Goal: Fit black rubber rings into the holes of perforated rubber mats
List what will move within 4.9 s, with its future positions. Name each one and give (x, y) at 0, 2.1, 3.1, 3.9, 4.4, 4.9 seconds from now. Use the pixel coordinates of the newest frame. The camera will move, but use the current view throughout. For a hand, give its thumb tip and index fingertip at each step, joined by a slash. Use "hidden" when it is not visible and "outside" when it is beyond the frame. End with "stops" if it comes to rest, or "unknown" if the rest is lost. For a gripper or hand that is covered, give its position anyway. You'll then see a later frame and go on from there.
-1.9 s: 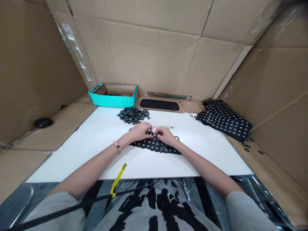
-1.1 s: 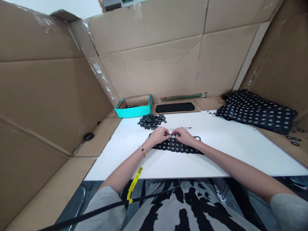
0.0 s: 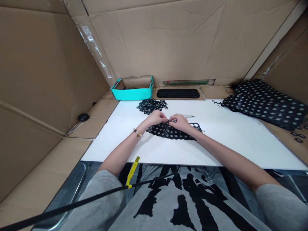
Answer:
black perforated rubber mat: (171, 132) (169, 127) (174, 127) (181, 130) (177, 132) (177, 133)
left hand: (165, 118)/(165, 120) (161, 109)/(161, 107) (164, 109)/(167, 108) (166, 122)/(166, 122) (168, 123)/(166, 120) (164, 118)/(165, 119)
right hand: (170, 123)/(169, 123) (173, 121)/(168, 120) (177, 121)/(167, 120) (175, 120)/(176, 122) (169, 121)/(168, 125) (168, 122)/(171, 126)

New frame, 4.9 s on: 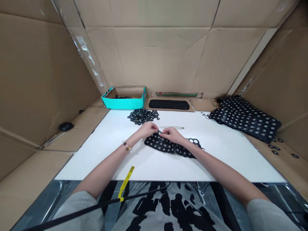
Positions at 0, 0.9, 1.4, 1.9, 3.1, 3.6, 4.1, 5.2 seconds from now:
left hand: (156, 130)/(157, 130) (151, 121)/(150, 120) (150, 118)/(150, 119) (140, 110)/(141, 107) (159, 129)/(157, 128) (136, 110)/(136, 111) (155, 128)/(154, 126) (156, 127)/(156, 126)
right hand: (160, 134)/(163, 138) (162, 133)/(160, 134) (164, 133)/(160, 134) (163, 132)/(159, 134) (164, 132)/(157, 132) (165, 131)/(160, 133) (165, 130)/(159, 131) (165, 128)/(167, 131)

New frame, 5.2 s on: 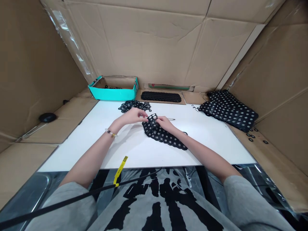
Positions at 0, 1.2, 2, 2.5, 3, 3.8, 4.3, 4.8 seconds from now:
left hand: (147, 119)/(147, 118) (131, 101)/(131, 98) (139, 106)/(139, 107) (154, 121)/(152, 120) (130, 103)/(130, 102) (156, 124)/(153, 121) (154, 123)/(154, 122) unknown

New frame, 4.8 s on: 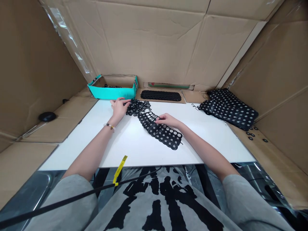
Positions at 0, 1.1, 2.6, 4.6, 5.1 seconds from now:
black perforated rubber mat: (161, 131) (160, 130) (161, 130) (156, 126) (158, 127)

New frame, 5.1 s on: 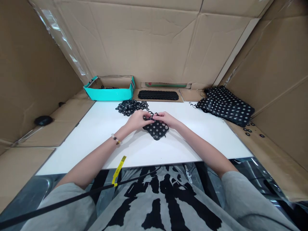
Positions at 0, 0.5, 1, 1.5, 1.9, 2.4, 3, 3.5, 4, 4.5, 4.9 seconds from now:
black perforated rubber mat: (156, 127) (152, 126) (154, 127) (152, 124) (150, 123) (152, 125) (151, 124) (149, 121) (150, 122) (148, 120) (147, 120)
left hand: (154, 121)/(151, 120) (130, 103)/(131, 105) (149, 118)/(148, 115) (149, 115)/(150, 117) (126, 101)/(126, 103) (152, 121)/(151, 117) (152, 120)/(151, 118) (129, 102)/(129, 103) (151, 118)/(150, 115) (146, 113)/(147, 114) (128, 104)/(128, 103)

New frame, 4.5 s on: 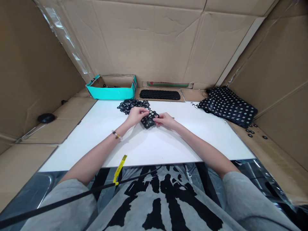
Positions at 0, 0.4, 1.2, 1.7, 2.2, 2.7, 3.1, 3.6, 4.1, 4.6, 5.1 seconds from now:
left hand: (148, 112)/(148, 113) (129, 102)/(130, 101) (154, 120)/(152, 118) (153, 113)/(152, 114) (132, 103)/(131, 101) (150, 121)/(150, 116) (150, 119)/(150, 118) (151, 117)/(150, 113) (148, 115)/(150, 113) (154, 116)/(152, 114) (155, 115)/(153, 117)
right hand: (152, 120)/(155, 121) (152, 120)/(155, 120) (152, 119)/(153, 119) (155, 115)/(154, 116) (156, 114)/(159, 113) (153, 119)/(158, 117) (152, 119)/(158, 116) (156, 112)/(162, 110) (153, 111)/(154, 113) (152, 113)/(154, 116) (154, 114)/(155, 116)

